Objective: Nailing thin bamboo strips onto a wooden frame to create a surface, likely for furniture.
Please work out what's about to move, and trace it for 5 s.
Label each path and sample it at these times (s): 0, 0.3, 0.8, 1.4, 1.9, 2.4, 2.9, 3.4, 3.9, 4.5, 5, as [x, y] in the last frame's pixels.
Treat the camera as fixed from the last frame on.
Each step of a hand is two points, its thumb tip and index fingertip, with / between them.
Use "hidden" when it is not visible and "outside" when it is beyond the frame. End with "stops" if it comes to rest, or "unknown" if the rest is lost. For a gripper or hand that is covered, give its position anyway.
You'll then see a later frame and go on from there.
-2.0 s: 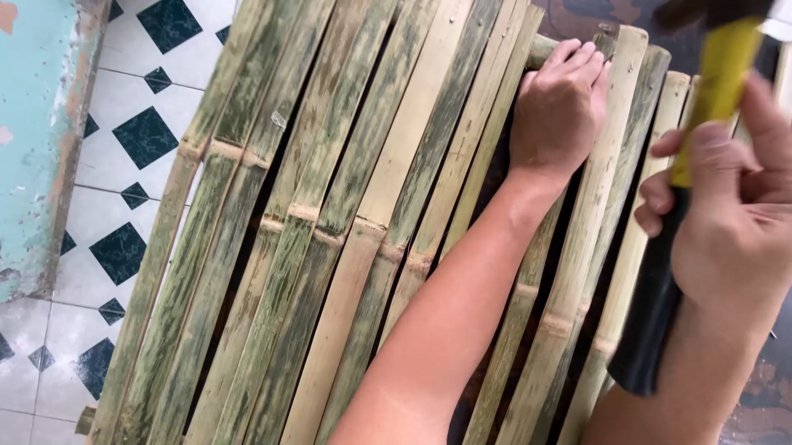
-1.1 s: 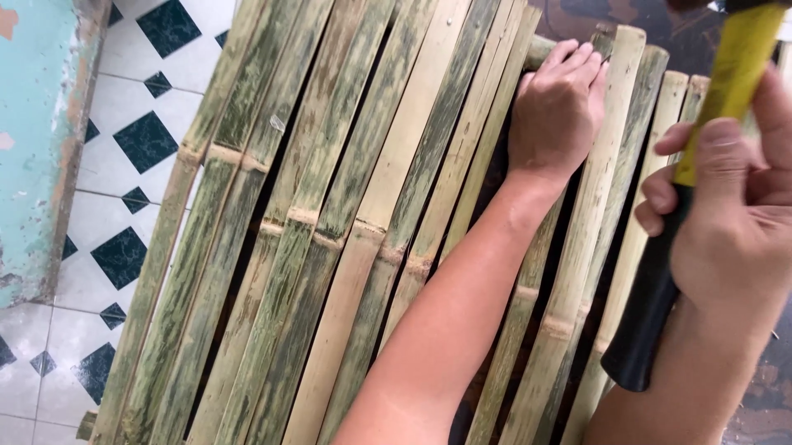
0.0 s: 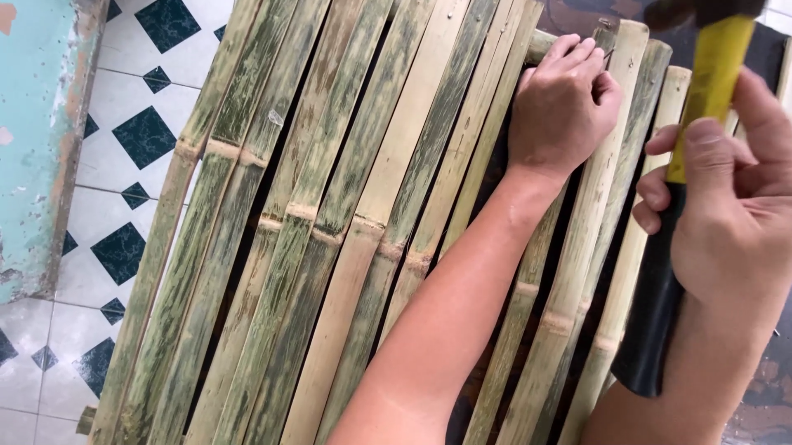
claw hammer with yellow and black handle: [681, 171] [649, 172] [696, 165] [642, 173] [673, 175] [697, 172] [662, 175] [644, 177] [663, 174] [654, 151] [687, 153]
left hand: [597, 75]/[602, 57] [603, 78]/[601, 71] [603, 77]/[598, 61] [607, 81]/[600, 77] [597, 81]/[598, 53] [579, 81]/[597, 49] [572, 77]/[595, 52] [575, 75]/[594, 54] [581, 75]/[593, 50] [589, 59]/[600, 27] [579, 68]/[599, 25]
right hand: [703, 121]/[725, 55] [651, 139]/[671, 70] [730, 116]/[770, 50] [650, 133]/[666, 69] [684, 131]/[724, 64] [730, 122]/[770, 54] [672, 126]/[695, 71] [649, 140]/[674, 70] [680, 128]/[717, 64] [661, 124]/[700, 56] [698, 118]/[748, 46]

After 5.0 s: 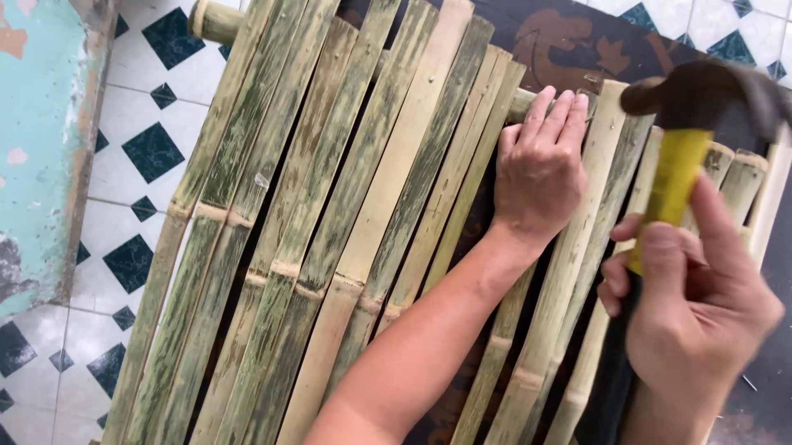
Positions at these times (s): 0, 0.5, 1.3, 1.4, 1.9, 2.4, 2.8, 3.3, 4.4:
claw hammer with yellow and black handle: [641, 260] [643, 261] [644, 262] [610, 252] [629, 262] [661, 271] [642, 269] [640, 264] [627, 266]
right hand: [653, 228]/[700, 168] [660, 227]/[712, 166] [655, 234]/[712, 165] [615, 227]/[656, 164] [636, 239]/[673, 169] [688, 242]/[734, 175] [660, 241]/[706, 171] [654, 232]/[704, 166] [638, 241]/[665, 173]

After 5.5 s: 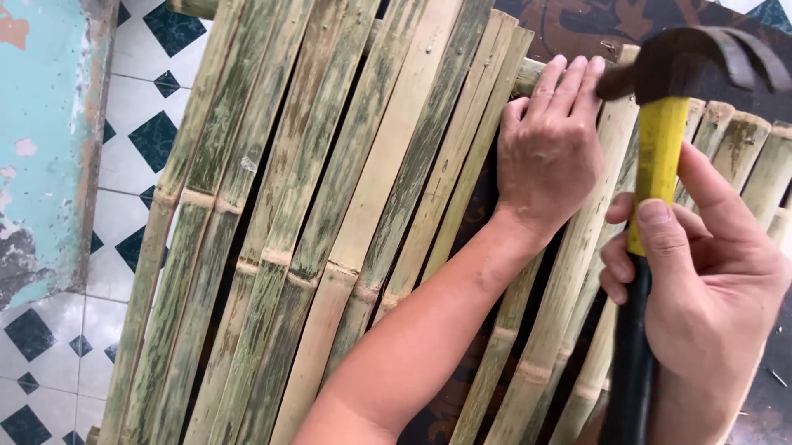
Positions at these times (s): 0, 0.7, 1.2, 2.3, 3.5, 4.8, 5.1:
claw hammer with yellow and black handle: [640, 241] [657, 248] [663, 260] [670, 251] [689, 263] [700, 258] [700, 263]
left hand: [583, 106]/[595, 59] [652, 136]/[592, 46] [649, 145]/[594, 47] [650, 134]/[599, 40] [650, 139]/[599, 43] [655, 138]/[611, 42] [654, 138]/[611, 40]
right hand: [646, 207]/[685, 135] [674, 212]/[706, 136] [682, 229]/[718, 148] [688, 218]/[722, 135] [719, 225]/[744, 152] [718, 216]/[778, 137] [718, 229]/[775, 146]

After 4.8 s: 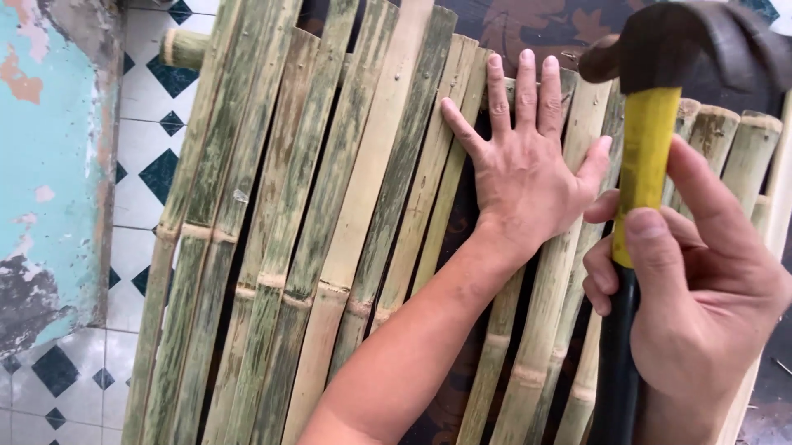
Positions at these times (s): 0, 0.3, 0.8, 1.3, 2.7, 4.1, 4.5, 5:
claw hammer with yellow and black handle: [626, 251] [625, 256] [626, 251] [596, 236] [632, 254] [637, 254] [654, 255] [614, 240]
right hand: [636, 212]/[677, 135] [636, 223]/[675, 144] [639, 218]/[683, 134] [600, 204]/[621, 133] [650, 222]/[674, 138] [656, 221]/[688, 131] [681, 217]/[645, 178] [623, 208]/[659, 131]

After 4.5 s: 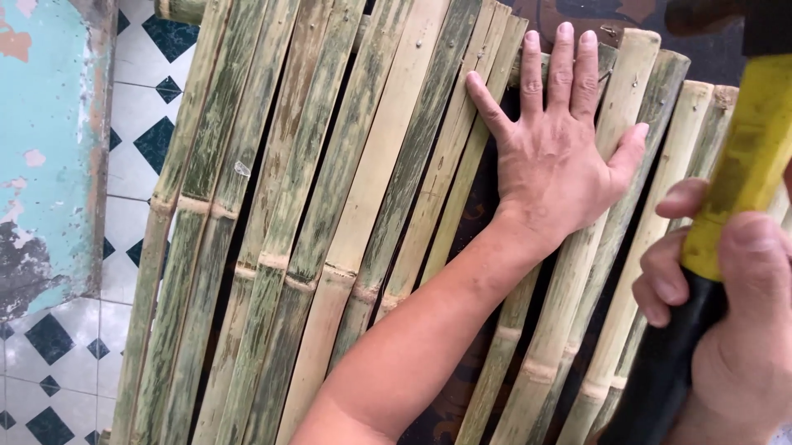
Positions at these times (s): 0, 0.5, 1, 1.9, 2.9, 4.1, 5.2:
claw hammer with yellow and black handle: [709, 260] [663, 240] [657, 234] [662, 246] [689, 245] [664, 233] [692, 256]
right hand: [753, 219]/[702, 172] [677, 205]/[731, 119] [672, 194]/[699, 114] [680, 214]/[704, 124] [720, 202]/[738, 138] [690, 195]/[735, 115] [727, 212]/[690, 176]

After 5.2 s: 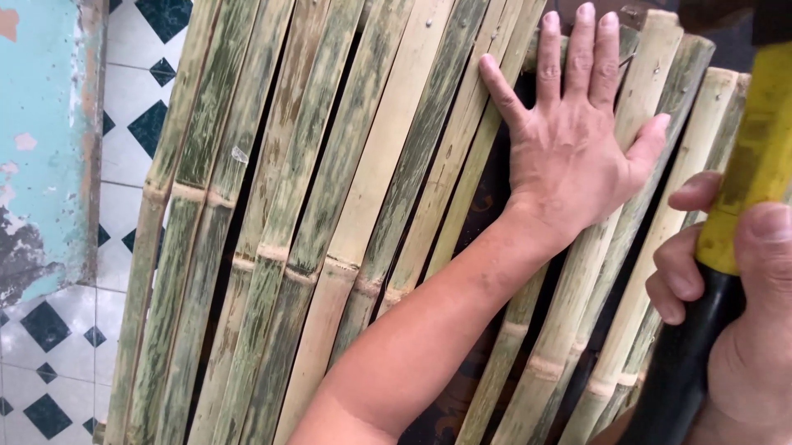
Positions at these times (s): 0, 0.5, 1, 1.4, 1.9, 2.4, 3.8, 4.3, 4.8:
claw hammer with yellow and black handle: [721, 252] [695, 241] [654, 227] [655, 229] [672, 238] [703, 247] [666, 227] [684, 240] [684, 247]
right hand: [766, 205]/[720, 166] [734, 199]/[768, 117] [666, 191]/[703, 111] [665, 195]/[701, 113] [692, 202]/[724, 111] [738, 205]/[676, 194] [682, 192]/[712, 112] [703, 198]/[721, 109] [717, 204]/[744, 117]

